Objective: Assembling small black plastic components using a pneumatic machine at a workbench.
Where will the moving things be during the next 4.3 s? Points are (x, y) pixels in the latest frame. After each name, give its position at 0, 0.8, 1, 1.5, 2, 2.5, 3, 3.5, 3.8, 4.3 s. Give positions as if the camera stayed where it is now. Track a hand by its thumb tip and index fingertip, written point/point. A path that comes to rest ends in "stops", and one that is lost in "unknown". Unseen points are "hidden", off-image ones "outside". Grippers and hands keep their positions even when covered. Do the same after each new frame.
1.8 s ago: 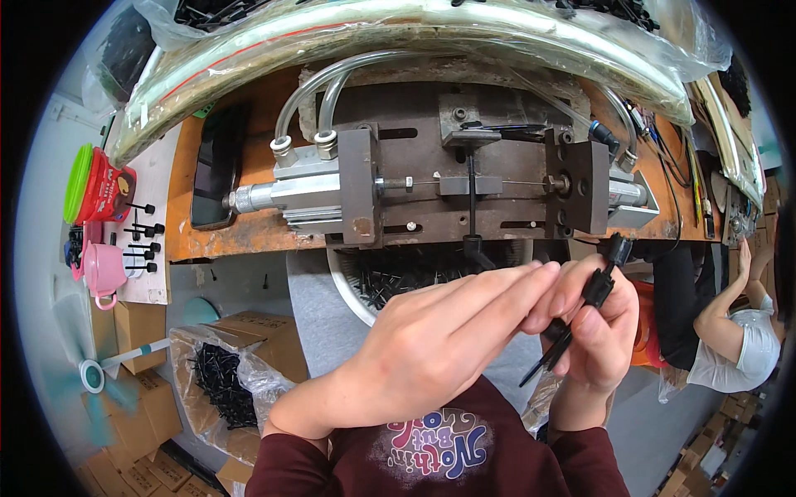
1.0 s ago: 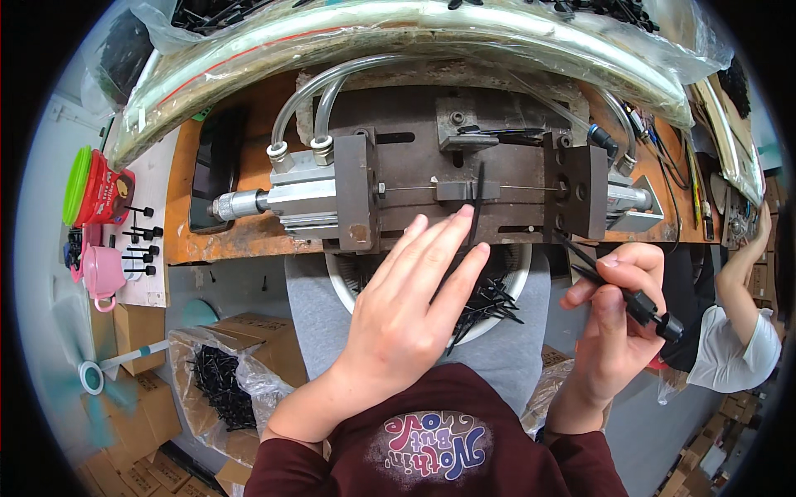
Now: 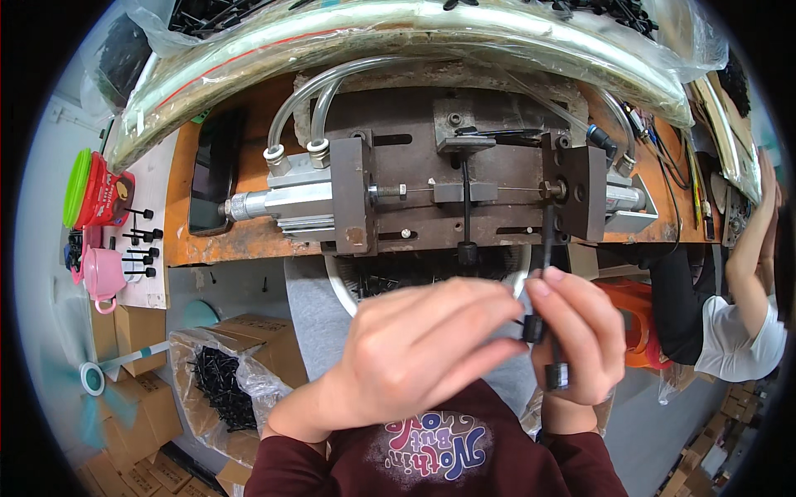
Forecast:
black plastic wand with cap: (542, 283) (467, 183) (468, 183) hidden hidden hidden hidden hidden hidden hidden
black plastic wand with cap: (555, 342) (602, 313) (587, 281) (468, 201) (467, 208) hidden hidden hidden hidden hidden
black plastic wand with cap: hidden hidden hidden hidden hidden (501, 127) (472, 267) (468, 192) (468, 185) (464, 220)
pair of black plastic wands: hidden hidden hidden hidden hidden outside outside (458, 0) outside (544, 258)
left hand: (504, 342)/(515, 303) (462, 271)/(468, 244) (460, 272)/(466, 246) (444, 362)/(448, 343) (440, 353)/(445, 334) (458, 378)/(467, 336) (439, 334)/(457, 286) (466, 278)/(467, 252) (464, 269)/(465, 246) (489, 331)/(526, 302)
right hand: (527, 313)/(534, 282) (587, 420)/(603, 250) (509, 342)/(573, 296) (473, 279)/(475, 259) (492, 239)/(498, 213) (540, 130)/(538, 126) (526, 195)/(510, 171) outside (549, 12)/outside (513, 270)/(523, 270)

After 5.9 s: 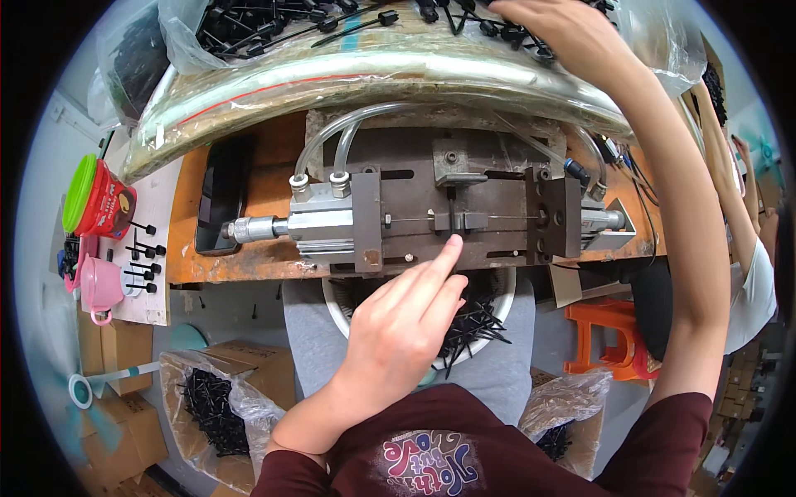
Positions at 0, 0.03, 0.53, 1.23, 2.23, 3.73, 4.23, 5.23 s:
bunch of black plastic wands: (512, 19) (510, 18) (483, 28) (535, 3) (577, 106) (574, 266) (541, 318) (562, 283)
black plastic wand with cap: hidden hidden hidden hidden hidden (458, 213) (464, 239) hidden
black plastic wand with cap: hidden hidden hidden hidden hidden hidden (504, 314) (459, 212)
left hand: (453, 305)/(453, 282) (456, 305)/(455, 282) (460, 288)/(462, 269) (476, 340)/(474, 316) (448, 273)/(449, 218) (460, 287)/(462, 265) (489, 363)/(492, 297) (460, 288)/(461, 264)
right hand: (535, 29)/(509, 11) (529, 32)/(504, 16) (496, 48)/(479, 30) outside (643, 97)/(606, 65) (610, 233)/(596, 222) (572, 266)/(554, 254) (602, 248)/(588, 236)

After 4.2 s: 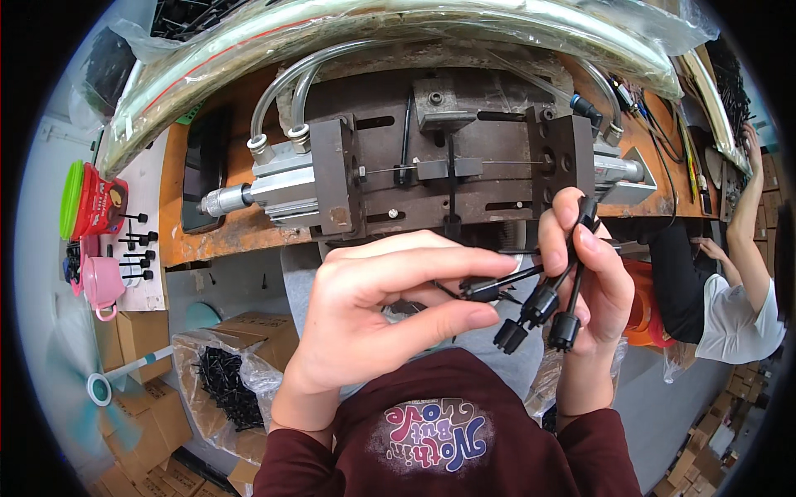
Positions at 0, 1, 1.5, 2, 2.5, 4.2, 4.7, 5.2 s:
bunch of black plastic wands: (550, 286) (576, 243) (562, 260) (593, 227) (573, 241) (617, 217) (601, 277) (591, 302)
black plastic wand with cap: (500, 283) (449, 159) (451, 202) hidden hidden hidden hidden hidden
black plastic wand with cap: hidden hidden (498, 297) (450, 168) (448, 169) hidden hidden hidden
black plastic wand with cap: hidden hidden hidden hidden (537, 257) (493, 314) (451, 168) (450, 159)
left hand: (485, 340)/(489, 259) (457, 247)/(457, 219) (502, 344)/(495, 298) (454, 256)/(459, 229) (483, 274)/(493, 225) (470, 352)/(490, 326) (449, 254)/(454, 226) (449, 248)/(453, 220)
right hand: (587, 223)/(565, 208) (623, 203)/(606, 188) (602, 207)/(584, 196) (630, 200)/(616, 190) (586, 219)/(579, 206) (629, 214)/(616, 193) (561, 266)/(575, 240) (515, 289)/(564, 290)

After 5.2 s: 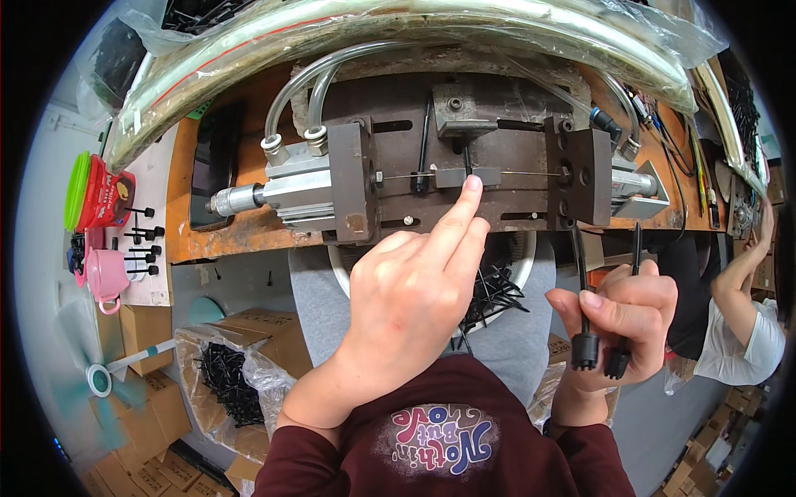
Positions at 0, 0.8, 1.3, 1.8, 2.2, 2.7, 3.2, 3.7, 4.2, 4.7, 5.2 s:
bunch of black plastic wands: (603, 317) (593, 312) (596, 315) (596, 315) (593, 312) (593, 312) (595, 313) (596, 318) (560, 292) (554, 306) (585, 281)
black plastic wand with cap: (583, 304) (577, 300) (582, 302) (579, 301) (576, 299) (577, 299) (580, 300) (582, 305) (542, 272) (486, 227) (473, 172)
left hand: (464, 256)/(470, 229) (468, 256)/(471, 228) (467, 255)/(470, 230) (466, 255)/(472, 230) (464, 253)/(470, 228) (468, 256)/(474, 229) (471, 254)/(476, 227) (469, 255)/(474, 228) (496, 343)/(505, 303) (482, 305)/(493, 270) (470, 258)/(476, 228)
right hand: (529, 301)/(578, 305) (528, 290)/(567, 298) (534, 294)/(573, 303) (534, 292)/(568, 300) (533, 291)/(566, 299) (534, 291)/(568, 302) (536, 289)/(571, 303) (543, 294)/(573, 308) (522, 275)/(529, 269) (515, 270)/(525, 245) (514, 313)/(595, 258)

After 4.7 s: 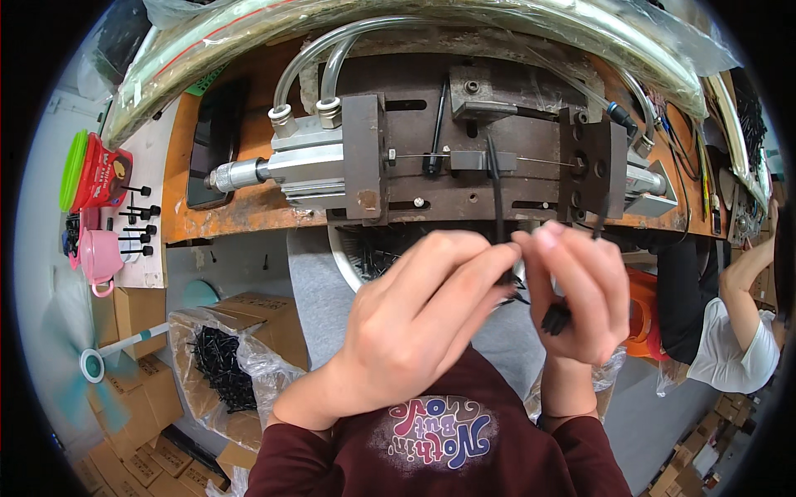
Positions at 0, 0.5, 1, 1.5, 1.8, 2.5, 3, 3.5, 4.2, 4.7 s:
bunch of black plastic wands: (566, 298) (602, 274) (511, 202) (484, 154) (484, 188) hidden hidden hidden hidden hidden
black plastic wand with cap: (437, 132) (437, 132) (437, 132) (437, 132) (437, 132) (439, 127) (491, 227) (485, 186) (446, 289) (456, 315)
black plastic wand with cap: (499, 214) (486, 157) hidden hidden hidden hidden hidden hidden hidden hidden
left hand: (490, 294)/(506, 258) (478, 246)/(487, 215) (474, 323)/(478, 291) (467, 346)/(460, 324) (395, 314)/(389, 310) (423, 340)/(416, 336) (431, 345)/(422, 341) (446, 337)/(438, 336) (457, 313)/(457, 290) (456, 329)/(483, 314)
right hand: (526, 260)/(540, 234) (525, 303)/(611, 251) (498, 261)/(515, 236) (487, 231)/(494, 219) (477, 250)/(492, 230) (465, 197)/(430, 159) (499, 280)/(503, 256) (503, 233)/(502, 218) (468, 341)/(466, 321) (463, 365)/(463, 355)

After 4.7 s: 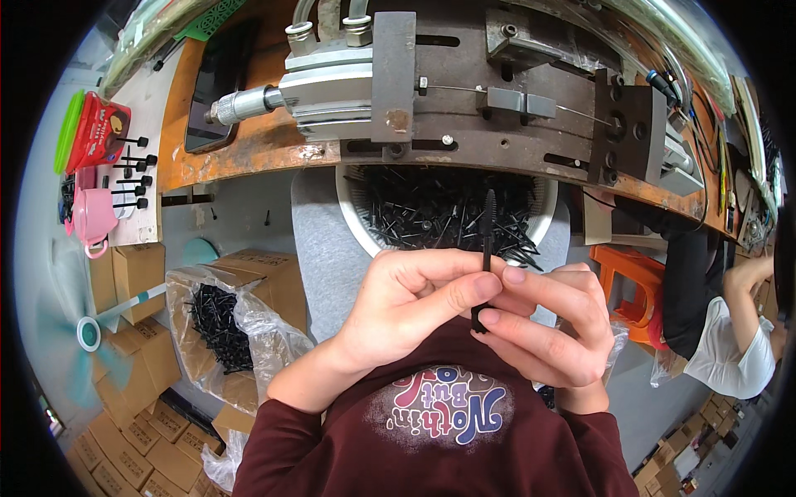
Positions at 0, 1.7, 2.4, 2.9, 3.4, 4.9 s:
left hand: (483, 284)/(510, 270) (353, 175)/(338, 148) (352, 192)/(330, 158) (446, 425)/(481, 372) outside (391, 320)/(401, 327)
right hand: (481, 328)/(487, 314) (445, 235)/(477, 173) (466, 239)/(495, 172) (476, 292)/(479, 273) (479, 301)/(478, 292) unknown

